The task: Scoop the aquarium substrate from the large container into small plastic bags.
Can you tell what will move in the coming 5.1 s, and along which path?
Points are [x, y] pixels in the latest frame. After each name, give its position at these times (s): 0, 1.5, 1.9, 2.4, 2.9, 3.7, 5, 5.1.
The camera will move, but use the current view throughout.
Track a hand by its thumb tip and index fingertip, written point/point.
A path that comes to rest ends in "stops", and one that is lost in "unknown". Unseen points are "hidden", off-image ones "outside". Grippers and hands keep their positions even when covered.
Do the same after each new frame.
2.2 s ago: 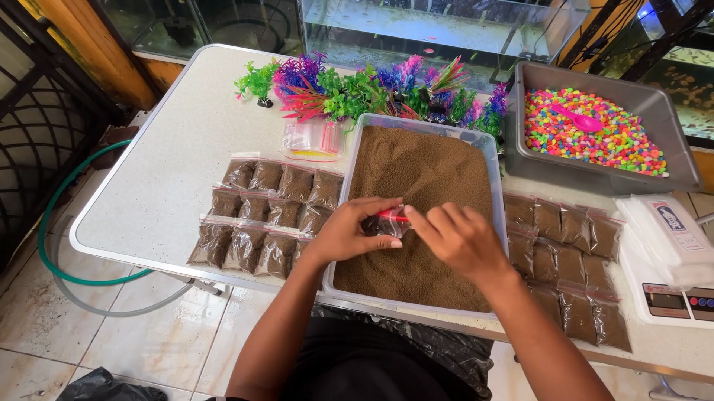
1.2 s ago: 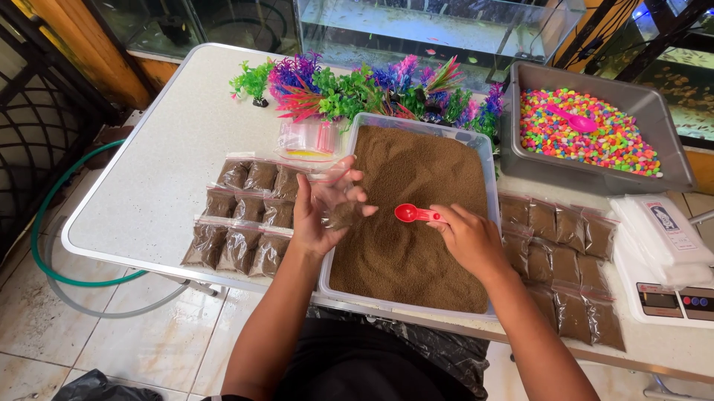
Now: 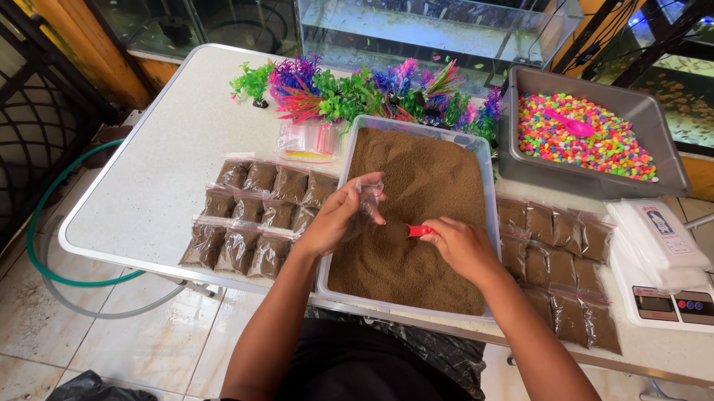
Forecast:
red plastic measuring spoon: [417, 231] [429, 213] [431, 210] [415, 221] [382, 223] [427, 206] [412, 211] [418, 208]
small clear zip bag: [364, 206] [382, 216] [382, 220] [379, 228] [378, 230] [366, 212] [387, 247] [390, 243]
left hand: [358, 185]/[383, 175] [392, 247]/[391, 197] [396, 248]/[395, 211] [394, 255]/[395, 209] [394, 255]/[402, 213] [351, 191]/[390, 187] [392, 226]/[400, 254] [393, 239]/[405, 251]
right hand: [427, 234]/[424, 226] [442, 217]/[437, 208] [444, 217]/[440, 205] [429, 224]/[422, 212] [408, 227]/[389, 225] [440, 219]/[444, 210] [397, 239]/[425, 234] [403, 231]/[430, 232]

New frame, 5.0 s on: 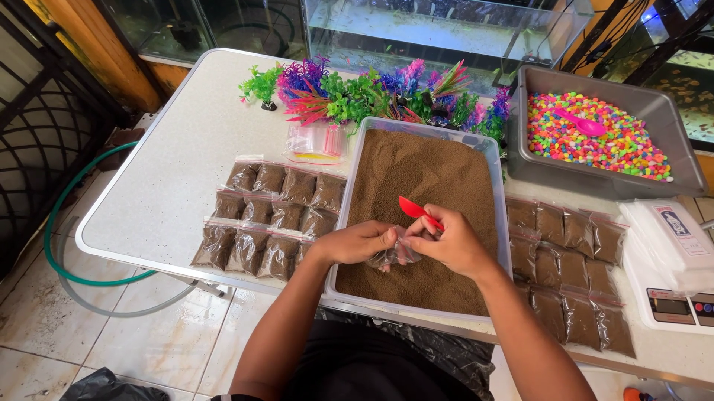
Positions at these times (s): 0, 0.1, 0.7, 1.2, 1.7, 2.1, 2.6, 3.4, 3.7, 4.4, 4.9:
red plastic measuring spoon: [419, 213] [426, 210] [466, 202] [477, 206] [484, 206] [465, 209] [421, 222] [424, 204] [434, 196] [445, 207] [422, 219]
small clear zip bag: [395, 250] [398, 245] [409, 231] [412, 229] [417, 225] [411, 222] [395, 230] stops
left hand: [399, 228]/[408, 256] [400, 242]/[413, 253] [405, 263]/[409, 250] [405, 256]/[411, 241] [402, 226]/[409, 231] [405, 254]/[407, 201] [413, 265]/[416, 201] [412, 251]/[414, 207] [409, 249]/[411, 210] stops
right hand: [405, 241]/[433, 237] [411, 234]/[439, 234] [432, 223]/[464, 230] [440, 218]/[471, 231] [447, 214]/[477, 230] [430, 221]/[441, 230] [412, 229]/[438, 242] [419, 224]/[443, 234] [433, 211]/[438, 228] [455, 213]/[459, 209] [426, 222]/[429, 221]

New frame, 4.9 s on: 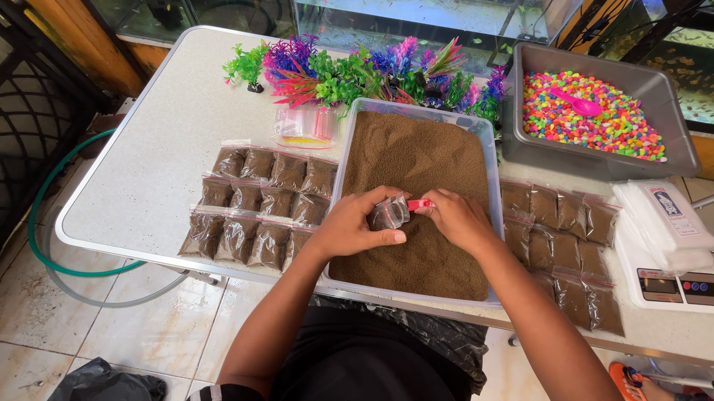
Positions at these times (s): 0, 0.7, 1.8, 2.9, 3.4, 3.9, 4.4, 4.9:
red plastic measuring spoon: [416, 205] [430, 203] [445, 209] [404, 213] [407, 220] [407, 225] [405, 216] [414, 214]
left hand: [407, 240]/[404, 199] [411, 246]/[398, 199] [410, 251]/[396, 204] [393, 252]/[415, 192] [399, 257]/[407, 219] [401, 253]/[411, 221] [401, 252]/[401, 191] [404, 246]/[403, 201]
right hand: [420, 208]/[423, 206] [437, 206]/[437, 201] [461, 216]/[458, 201] [431, 215]/[403, 212] [419, 228]/[410, 216] [425, 232]/[415, 222] [420, 229]/[418, 214] [429, 225]/[426, 209]

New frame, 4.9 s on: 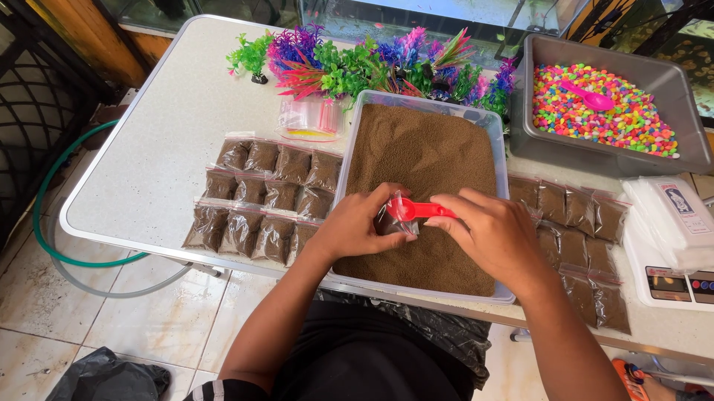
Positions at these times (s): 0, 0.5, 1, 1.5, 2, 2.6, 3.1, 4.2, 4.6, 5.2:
red plastic measuring spoon: [418, 209] [421, 208] [444, 207] [422, 217] [425, 216] [435, 204] [433, 210] [429, 213] [404, 211] [436, 195]
left hand: [408, 241]/[407, 196] [408, 242]/[402, 201] [406, 239]/[400, 198] [408, 240]/[401, 199] [408, 240]/[400, 201] [408, 246]/[392, 208] [410, 245]/[395, 208] [408, 245]/[396, 209] [404, 253]/[403, 198] [401, 238]/[401, 183]
right hand: [434, 220]/[431, 204] [438, 218]/[434, 201] [452, 211]/[451, 202] [430, 224]/[435, 216] [430, 217]/[432, 212] [440, 211]/[441, 200] [439, 213]/[439, 205] [443, 220]/[439, 202] [419, 223]/[411, 208] [458, 212]/[459, 191]

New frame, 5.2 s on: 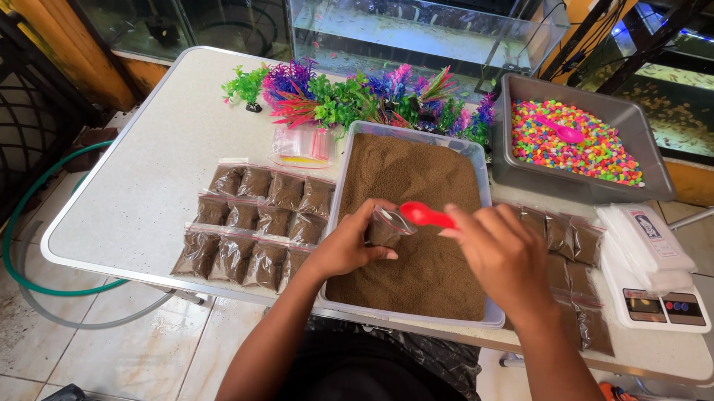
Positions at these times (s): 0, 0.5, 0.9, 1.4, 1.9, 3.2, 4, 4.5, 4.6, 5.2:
red plastic measuring spoon: [428, 216] [453, 235] [426, 235] [418, 232] [425, 222] [439, 222] [400, 224] [434, 214] [453, 210] [422, 231]
left hand: [395, 258]/[394, 206] [398, 260]/[387, 224] [403, 256]/[390, 225] [397, 245]/[381, 209] [398, 248]/[391, 204] [400, 255]/[399, 210] [400, 271]/[404, 205] [398, 256]/[408, 215] [394, 253]/[406, 212] [401, 258]/[394, 208]
right hand: [450, 232]/[450, 213] [462, 244]/[468, 233] [437, 241]/[441, 236] [425, 236]/[427, 230] [433, 228]/[434, 221] [455, 230]/[451, 216] [426, 235]/[411, 225] [457, 230]/[457, 212] [468, 228]/[475, 208] [428, 238]/[430, 231]

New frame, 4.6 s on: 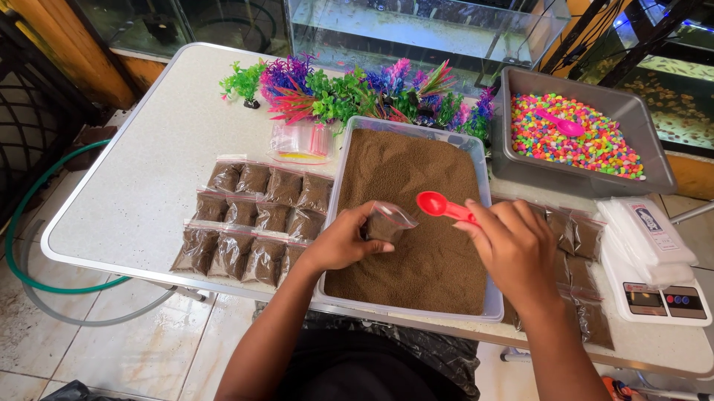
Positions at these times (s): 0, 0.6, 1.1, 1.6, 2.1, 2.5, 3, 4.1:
red plastic measuring spoon: [446, 207] [417, 228] [415, 223] [418, 220] [429, 207] [420, 218] [394, 224] [410, 245]
small clear zip bag: [388, 224] [374, 223] stops
left hand: [388, 250]/[399, 210] [395, 255]/[388, 206] [394, 242]/[390, 207] [397, 244]/[386, 203] [402, 251]/[392, 210] [400, 254]/[390, 213] [401, 252]/[392, 213] [397, 246]/[385, 226]
right hand: [461, 225]/[468, 205] [423, 235]/[425, 228] [423, 225]/[423, 219] [426, 226]/[423, 220] [440, 217]/[438, 206] [435, 231]/[433, 213] [422, 239]/[413, 229] [411, 253]/[411, 245]

